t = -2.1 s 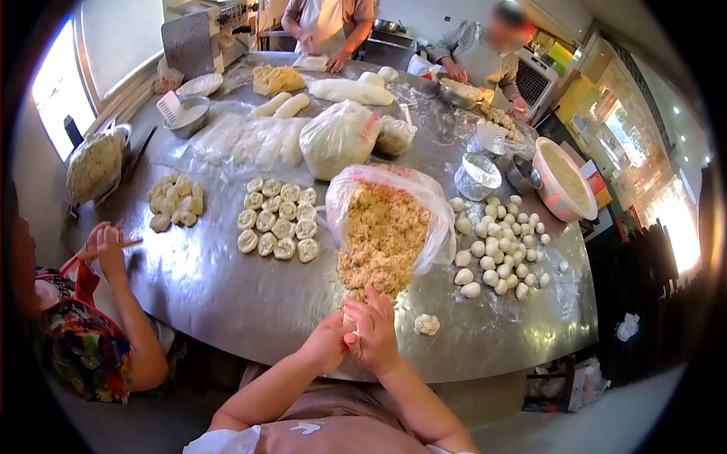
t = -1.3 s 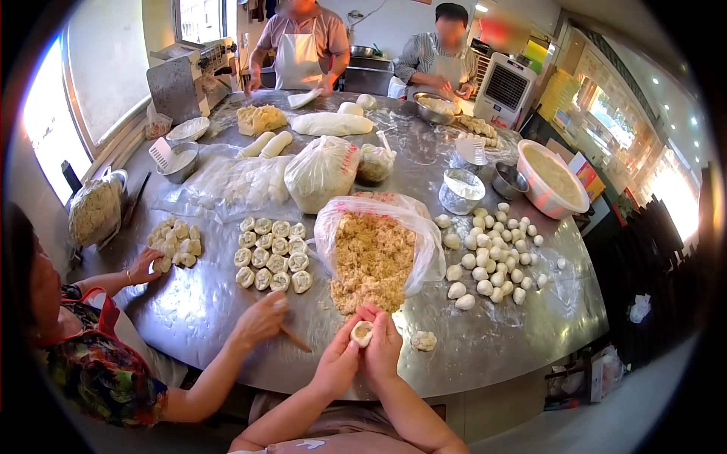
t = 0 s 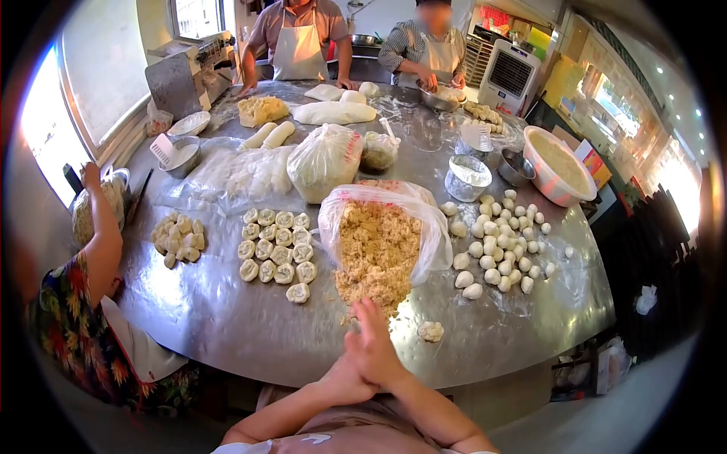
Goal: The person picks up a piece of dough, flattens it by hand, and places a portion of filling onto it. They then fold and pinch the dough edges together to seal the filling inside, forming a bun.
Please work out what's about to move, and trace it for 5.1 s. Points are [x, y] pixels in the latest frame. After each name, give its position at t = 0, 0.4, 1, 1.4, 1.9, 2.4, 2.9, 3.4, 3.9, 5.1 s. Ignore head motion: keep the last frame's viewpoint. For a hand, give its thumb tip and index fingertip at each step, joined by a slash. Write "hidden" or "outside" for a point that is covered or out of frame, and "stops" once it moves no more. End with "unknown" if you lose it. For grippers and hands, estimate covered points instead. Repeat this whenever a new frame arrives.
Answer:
white dough bun: [361, 341] [359, 343] [371, 375] [357, 375] [359, 340] [405, 336] hidden hidden hidden hidden
white dough bun: [249, 270] [249, 270] [249, 270] [249, 270] [249, 270] [249, 270] [249, 270] [254, 284] [260, 299] [355, 323]
left hand: [384, 380]/[381, 333] [370, 353]/[367, 343] [387, 375]/[384, 377] [355, 339]/[353, 366] [331, 320]/[356, 311] [347, 332]/[365, 316] [312, 326]/[313, 318] [251, 274]/[231, 272] [265, 301]/[256, 291] [360, 318]/[366, 310]
right hand: [351, 330]/[362, 303] [345, 345]/[352, 322] [433, 331]/[434, 327] [420, 338]/[429, 325] [364, 344]/[360, 335] [413, 331]/[400, 338] [475, 283]/[468, 279] [375, 334]/[386, 318] [363, 323]/[368, 312] [365, 330]/[365, 319]

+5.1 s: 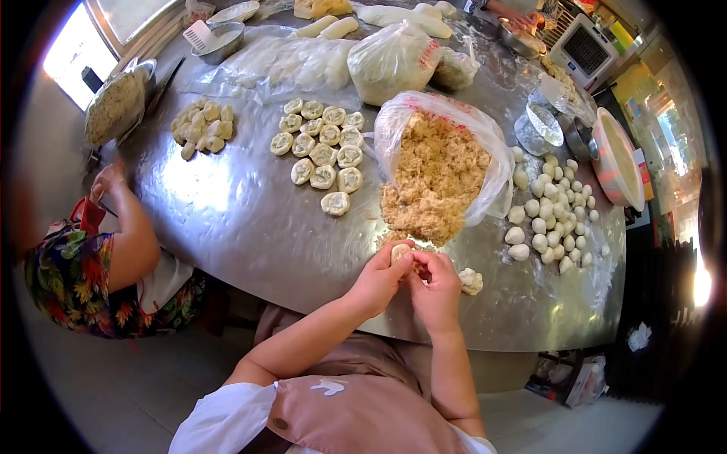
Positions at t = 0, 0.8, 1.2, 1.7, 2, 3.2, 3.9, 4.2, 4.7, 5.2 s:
white dough bun: [400, 255] [400, 271] [402, 279] [407, 273] [420, 279] hidden hidden [401, 327] [381, 310] [388, 287]
portion of golden-brown filling: [413, 261] [401, 270] hidden hidden hidden hidden hidden hidden hidden hidden
left hand: [408, 251]/[415, 243] [401, 258]/[417, 252] [411, 279]/[422, 271] [414, 277]/[426, 262] [417, 278]/[428, 261] [408, 341]/[428, 293] [397, 298]/[398, 289] [418, 335]/[405, 341] [383, 260]/[374, 299] [351, 238]/[394, 231]
right hand: [411, 268]/[414, 254] [401, 293]/[432, 249] [393, 299]/[407, 264] [423, 269]/[419, 261] [458, 265]/[443, 237] [394, 291]/[415, 248] [391, 295]/[397, 288] [465, 278]/[467, 278] [464, 284]/[479, 267] [409, 283]/[392, 274]

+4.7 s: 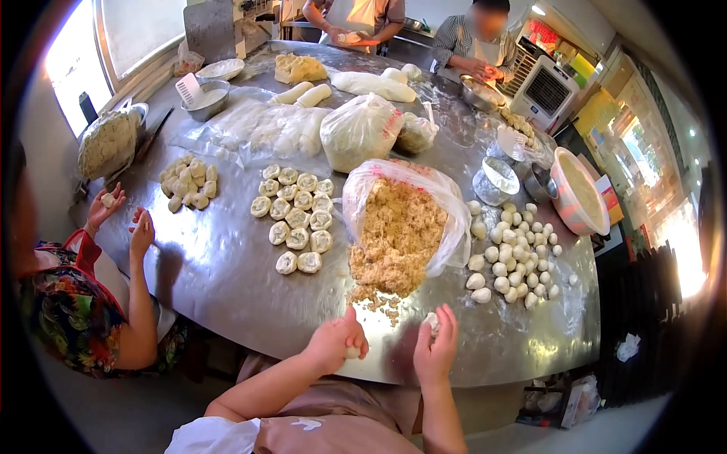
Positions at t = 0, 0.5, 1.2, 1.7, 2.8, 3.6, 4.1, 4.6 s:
white dough bun: [352, 351] [356, 330] [364, 331] hidden hidden hidden hidden hidden
white dough bun: [286, 263] [286, 263] [286, 263] [286, 263] [296, 285] [333, 324] [354, 319] [356, 311]
portion of golden-brown filling: hidden hidden hidden hidden [356, 296] [368, 302] [365, 314] [363, 310]
left hand: [351, 308]/[346, 342] [323, 289]/[359, 283] [381, 328]/[392, 310] [279, 252]/[255, 242] [308, 286]/[300, 274] [339, 314]/[350, 315] [352, 300]/[370, 298] [366, 311]/[373, 303]
right hand: [426, 326]/[439, 310] [374, 326]/[360, 320] [393, 326]/[361, 332] [533, 278]/[511, 267] [348, 305]/[366, 284] [365, 305]/[373, 296] [365, 317]/[368, 304] [371, 318]/[372, 308]

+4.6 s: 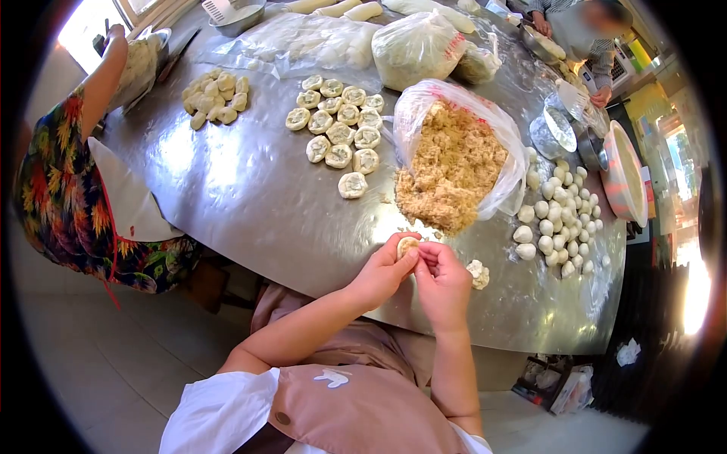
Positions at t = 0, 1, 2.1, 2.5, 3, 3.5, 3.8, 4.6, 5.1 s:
white dough bun: [408, 247] hidden hidden hidden hidden [421, 284] [424, 316] [431, 279] [497, 281]
left hand: [413, 248]/[422, 239] [418, 264]/[431, 258] [432, 301]/[426, 227] [424, 344]/[441, 271] [421, 306]/[434, 276] [410, 292]/[409, 285] [434, 308]/[443, 313] [394, 239]/[428, 251] [413, 256]/[427, 254]
right hand: [418, 258]/[421, 245] [422, 264]/[424, 251] [413, 264]/[435, 236] [433, 242]/[450, 222] [402, 278]/[426, 240] [413, 279]/[419, 276] [498, 274]/[500, 271] [414, 279]/[420, 264] [499, 269]/[478, 279]

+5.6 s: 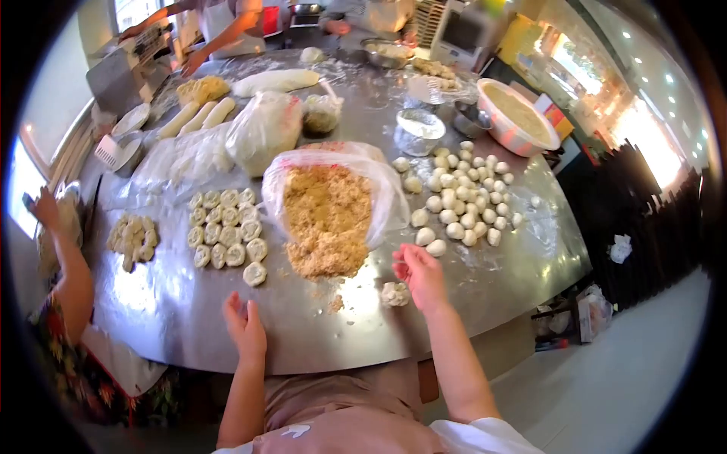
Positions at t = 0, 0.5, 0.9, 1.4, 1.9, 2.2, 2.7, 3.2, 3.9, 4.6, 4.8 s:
white dough bun: [254, 274] [255, 273] [260, 297] [274, 313] [300, 318] [324, 312] [314, 303] [315, 306] [315, 315] [319, 310] [331, 301]
portion of golden-brown filling: hidden hidden hidden [338, 299] [337, 291] [324, 305] [315, 301] [314, 304] [317, 315] [328, 303] [331, 300]
left hand: [249, 303]/[237, 294] [259, 276]/[242, 272] [267, 294]/[254, 288] [272, 308]/[275, 297] [297, 312]/[306, 302] [313, 298]/[324, 289] [315, 299]/[322, 288] [309, 297]/[322, 287] [313, 303]/[326, 295] [326, 309]/[334, 293] [320, 308]/[323, 289]
right hand: [413, 249]/[404, 248] [335, 317]/[347, 292] [295, 287]/[302, 267] [338, 316]/[339, 289] [336, 296]/[341, 285] [322, 308]/[322, 296] [324, 307]/[324, 295] [314, 319]/[321, 288] [309, 341]/[319, 289] [320, 306]/[316, 296] [345, 284]/[329, 276]

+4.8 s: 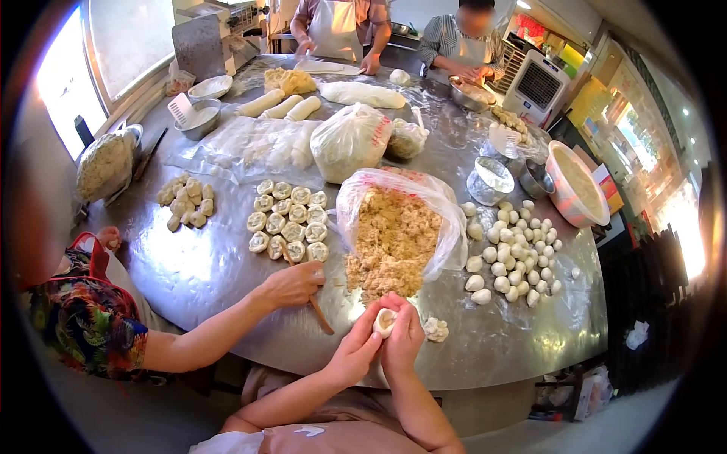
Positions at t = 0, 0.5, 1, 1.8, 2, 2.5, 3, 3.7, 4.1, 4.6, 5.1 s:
white dough bun: [385, 322] hidden hidden [376, 346] [372, 344] [367, 359] [356, 366] [491, 314] [535, 287] hidden hidden
white dough bun: hidden [312, 272] [312, 272] [312, 272] [312, 272] [312, 272] [312, 272] [312, 272] [312, 272] [317, 272] [320, 305]
left hand: [375, 326]/[381, 309] [373, 347]/[373, 302] [401, 393]/[397, 337] [374, 349]/[374, 335] [373, 350]/[374, 340] [382, 351]/[390, 354] [354, 320]/[350, 357] [373, 332]/[384, 339] [310, 296]/[298, 284] [324, 276]/[307, 270] [323, 302]/[326, 289]
right hand: [406, 310]/[390, 298] [381, 322]/[369, 321] [368, 331]/[389, 301] [363, 346]/[371, 328] [365, 347]/[370, 340] [432, 326]/[432, 325] [433, 328]/[438, 317] [378, 344]/[364, 333] [549, 289]/[531, 285] [477, 301]/[472, 297] [371, 322]/[384, 296]

